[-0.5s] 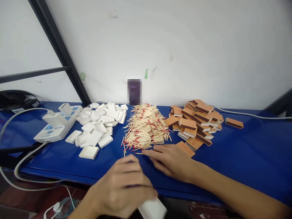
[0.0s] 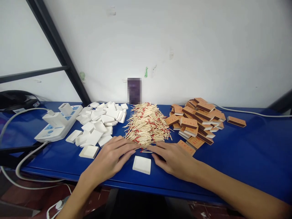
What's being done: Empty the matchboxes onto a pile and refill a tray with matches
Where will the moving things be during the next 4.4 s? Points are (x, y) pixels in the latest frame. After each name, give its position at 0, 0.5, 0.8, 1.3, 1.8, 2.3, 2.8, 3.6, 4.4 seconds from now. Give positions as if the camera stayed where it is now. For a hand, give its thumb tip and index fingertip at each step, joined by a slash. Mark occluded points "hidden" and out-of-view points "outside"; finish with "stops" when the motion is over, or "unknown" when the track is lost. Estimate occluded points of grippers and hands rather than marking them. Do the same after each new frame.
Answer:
single red-tipped match: (124, 156) (124, 156) (125, 156) (133, 154) hidden hidden hidden hidden hidden
left hand: (133, 153)/(141, 148) (121, 153)/(129, 154) (124, 156)/(127, 155) (131, 152)/(130, 156) (131, 151)/(136, 150) (131, 154)/(139, 152) (132, 153)/(140, 150) (130, 153)/(138, 152) (130, 156)/(141, 155)
right hand: (154, 154)/(148, 151) (153, 152)/(148, 152) (152, 151)/(147, 150) (150, 149)/(149, 153) (152, 152)/(150, 155) (153, 152)/(150, 153) (151, 153)/(148, 155) (154, 153)/(153, 156) (153, 150)/(155, 155)

